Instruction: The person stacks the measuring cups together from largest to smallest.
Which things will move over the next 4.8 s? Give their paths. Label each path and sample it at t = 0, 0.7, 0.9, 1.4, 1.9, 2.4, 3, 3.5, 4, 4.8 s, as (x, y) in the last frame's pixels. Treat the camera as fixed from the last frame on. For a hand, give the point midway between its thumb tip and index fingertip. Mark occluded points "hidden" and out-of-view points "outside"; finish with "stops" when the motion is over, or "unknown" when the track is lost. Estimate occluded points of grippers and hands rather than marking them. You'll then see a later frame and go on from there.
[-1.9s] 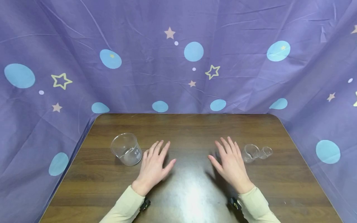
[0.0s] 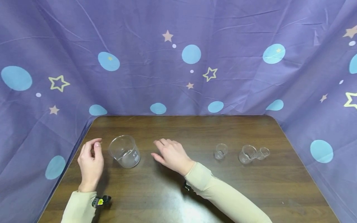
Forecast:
large glass beaker: (125, 152) (125, 152) (125, 151) (127, 151) (135, 151) (145, 153) (157, 154) (167, 155) (174, 156) (183, 157)
left hand: (95, 142) (106, 147) (107, 146) (109, 145) (117, 146) (128, 149) (142, 151) (154, 153) (164, 153) (176, 153)
right hand: (149, 148) (129, 151) (128, 150) (129, 149) (136, 149) (146, 150) (160, 150) (170, 151) (177, 153) (186, 153)

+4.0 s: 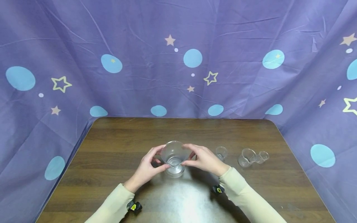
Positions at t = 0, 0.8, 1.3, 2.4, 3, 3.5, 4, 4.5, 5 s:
large glass beaker: (175, 159) (183, 159) (185, 160) stops
left hand: (164, 156) (176, 155) (179, 157) stops
right hand: (178, 155) (186, 156) (188, 157) (189, 158) (195, 156) (215, 153) (236, 151) (243, 157) (245, 158)

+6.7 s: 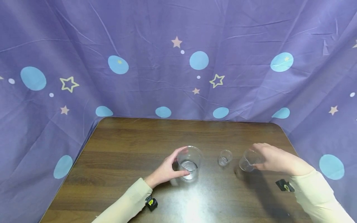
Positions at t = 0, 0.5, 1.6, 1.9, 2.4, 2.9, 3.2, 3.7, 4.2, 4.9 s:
medium glass beaker: (250, 160) (244, 158) (225, 153) (217, 151) (205, 150) (196, 153) (194, 155) (191, 159) (190, 161) (188, 162)
right hand: (247, 160) (242, 158) (222, 150) (215, 148) (203, 148) (194, 150) (192, 152) (189, 157) (187, 160) (185, 162)

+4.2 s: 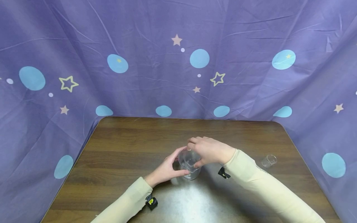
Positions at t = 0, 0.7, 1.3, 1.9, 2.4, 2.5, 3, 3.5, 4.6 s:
right hand: (188, 159) (186, 161) (185, 162) (185, 162) (185, 162) (185, 162) (186, 162) (187, 158) (209, 153)

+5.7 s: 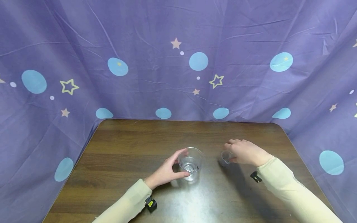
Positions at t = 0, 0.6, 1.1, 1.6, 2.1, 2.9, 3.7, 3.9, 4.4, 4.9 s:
small glass beaker: (226, 158) (226, 158) (226, 157) (226, 158) (228, 156) (226, 155) (223, 153) (220, 151) (213, 149) (204, 147)
right hand: (224, 157) (225, 159) (224, 158) (224, 159) (226, 157) (225, 156) (220, 152) (217, 151) (210, 149) (202, 149)

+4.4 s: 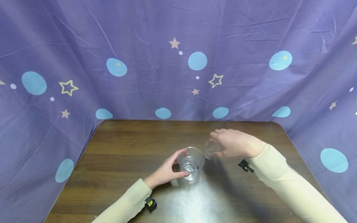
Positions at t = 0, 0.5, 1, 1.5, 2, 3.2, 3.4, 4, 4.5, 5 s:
small glass beaker: (211, 149) (203, 149) (197, 152) (194, 156) (192, 160) (190, 163) stops
right hand: (210, 148) (201, 149) (195, 151) (192, 155) (190, 158) (188, 161) stops

